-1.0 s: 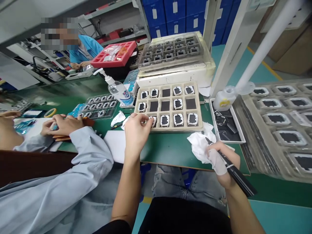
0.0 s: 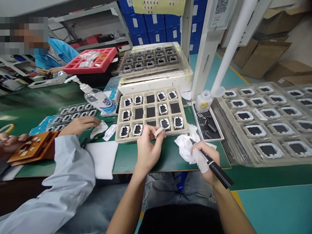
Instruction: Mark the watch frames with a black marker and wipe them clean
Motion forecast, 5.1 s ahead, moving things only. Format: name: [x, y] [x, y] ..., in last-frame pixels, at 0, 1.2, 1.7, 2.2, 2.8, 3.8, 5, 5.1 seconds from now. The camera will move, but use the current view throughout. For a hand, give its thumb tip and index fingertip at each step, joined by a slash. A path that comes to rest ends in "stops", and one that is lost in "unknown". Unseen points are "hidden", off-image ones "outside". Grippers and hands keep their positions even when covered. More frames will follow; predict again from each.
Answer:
white watch frame: [159, 132] [176, 148] [176, 149] [177, 149] [176, 149] [175, 150] [173, 148] [173, 148]
black marker: [214, 166] [207, 163] [207, 161] [207, 161] [206, 159] [201, 159] [208, 159] [208, 159]
small white wiping cloth: [201, 161] [189, 155] [188, 153] [188, 154] [188, 151] [185, 151] [194, 152] [195, 152]
left hand: [160, 131]/[155, 137] [183, 150]/[184, 145] [182, 150]/[185, 146] [183, 149]/[186, 146] [183, 149]/[184, 146] [183, 150]/[185, 147] [181, 147]/[180, 145] [180, 147]/[180, 145]
right hand: [194, 152]/[194, 160] [181, 150]/[194, 157] [180, 150]/[192, 156] [179, 150]/[193, 157] [179, 147]/[194, 154] [178, 148]/[190, 155] [187, 144]/[195, 154] [189, 143]/[194, 153]

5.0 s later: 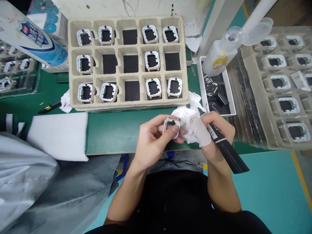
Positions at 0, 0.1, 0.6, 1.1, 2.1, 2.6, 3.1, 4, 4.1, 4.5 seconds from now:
white watch frame: [171, 127] [171, 127] [171, 126] [181, 134] [185, 134] [191, 152] [181, 133] [181, 126] [181, 126] [183, 129]
black marker: [223, 144] [223, 144] [224, 141] [216, 139] [216, 148] [220, 149] [232, 147] [221, 152] [221, 151] [229, 147]
small white wiping cloth: [201, 133] [202, 132] [203, 131] [198, 124] [202, 133] [206, 132] [211, 133] [199, 133] [198, 133] [205, 131]
left hand: [183, 126]/[180, 121] [181, 125]/[180, 122] [179, 124]/[178, 119] [191, 138]/[193, 130] [193, 135]/[196, 132] [191, 150]/[207, 146] [192, 134]/[196, 130] [191, 125]/[191, 131] [193, 126]/[192, 132] [194, 128]/[194, 132]
right hand: [192, 121]/[201, 135] [195, 121]/[200, 134] [195, 122]/[197, 124] [189, 122]/[206, 116] [195, 132]/[211, 125] [203, 135]/[209, 123] [211, 123]/[220, 136] [194, 126]/[208, 142] [190, 126]/[207, 141] [195, 123]/[214, 138]

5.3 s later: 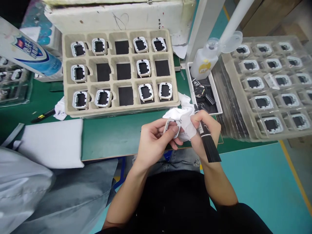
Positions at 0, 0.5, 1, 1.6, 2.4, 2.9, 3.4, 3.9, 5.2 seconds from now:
black marker: [207, 136] [205, 136] [203, 135] [207, 137] [220, 148] [212, 147] [206, 146] [206, 145] [207, 144]
small white wiping cloth: [188, 127] [186, 126] [184, 125] [185, 128] [205, 141] [196, 145] [187, 142] [186, 140] [187, 139]
left hand: [183, 125]/[180, 128] [181, 126]/[178, 130] [182, 128]/[178, 131] [178, 122]/[176, 119] [176, 120]/[170, 117] [177, 119]/[172, 117] [175, 121]/[169, 126] [173, 123]/[166, 129] [173, 127]/[171, 130]
right hand: [184, 121]/[198, 132] [180, 119]/[195, 131] [178, 120]/[193, 131] [179, 123]/[196, 132] [193, 131]/[194, 139] [185, 135]/[197, 129] [176, 137]/[190, 133] [175, 136]/[190, 133] [177, 134]/[190, 133]

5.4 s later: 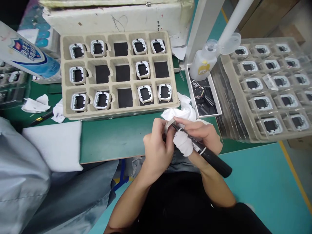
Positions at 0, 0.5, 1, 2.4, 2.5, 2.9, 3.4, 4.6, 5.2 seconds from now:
black marker: [203, 150] [206, 150] [209, 146] [213, 145] [212, 145] [212, 146] [205, 150] [215, 149] [217, 148]
small white wiping cloth: [183, 142] [186, 143] [188, 140] [196, 144] [195, 144] [197, 146] [186, 145] [198, 147] [200, 143]
left hand: [171, 127]/[170, 132] [173, 128]/[172, 130] [172, 127]/[172, 130] [176, 123]/[173, 127] [175, 124]/[171, 132] [178, 123]/[173, 130] [176, 123]/[172, 132] stops
right hand: [175, 138]/[186, 137] [178, 138]/[188, 138] [178, 134]/[190, 133] [186, 136]/[197, 134] [183, 136]/[196, 134] [185, 139]/[198, 135] [175, 140]/[189, 137] [190, 140]/[200, 135] [194, 131]/[202, 132]

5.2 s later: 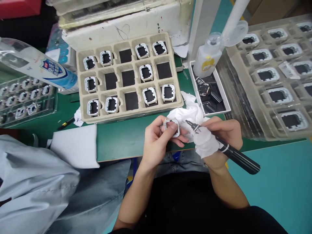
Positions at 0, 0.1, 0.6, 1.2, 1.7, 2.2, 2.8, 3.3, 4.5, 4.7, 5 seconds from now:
white watch frame: [171, 127] [172, 127] [171, 127] [132, 99] [134, 101] [132, 101] stops
white watch frame: [150, 96] [150, 96] [150, 96] [150, 96] [150, 96] [149, 97] [173, 129] stops
black marker: [224, 147] [224, 148] [227, 148] [226, 148] [224, 146] [223, 146] [219, 150] [210, 145] [210, 147] [200, 156] [208, 150]
small white wiping cloth: [206, 142] [206, 143] [208, 142] [206, 140] [205, 139] [205, 140] [199, 147] [190, 141] [189, 139] [180, 144] [186, 141]
left hand: [179, 123]/[173, 129] [179, 124]/[175, 129] [177, 124]/[177, 129] [129, 97]/[125, 103] [142, 96]/[139, 98] [151, 98]/[144, 94] [183, 129]/[176, 124] [179, 125]/[181, 122] [177, 129]/[181, 126] stops
right hand: [199, 130]/[207, 131] [197, 131]/[207, 131] [201, 128]/[210, 131] [199, 126]/[210, 130] [192, 130]/[207, 129] [192, 129]/[207, 129] [189, 141]/[199, 133] [181, 136]/[189, 133] [181, 133]/[186, 133] [179, 138]/[179, 140] [178, 138]/[182, 136]

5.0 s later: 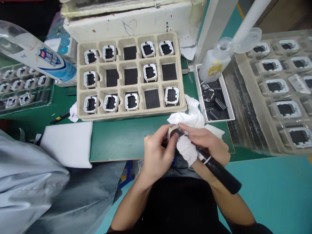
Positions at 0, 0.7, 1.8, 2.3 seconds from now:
black marker: [210, 161] [211, 164] [223, 161] [211, 153]
small white wiping cloth: [187, 150] [188, 153] [206, 156] [199, 149]
right hand: [179, 145]/[183, 144] [181, 147]/[187, 146] [195, 141]/[207, 134] [195, 138]/[195, 131]

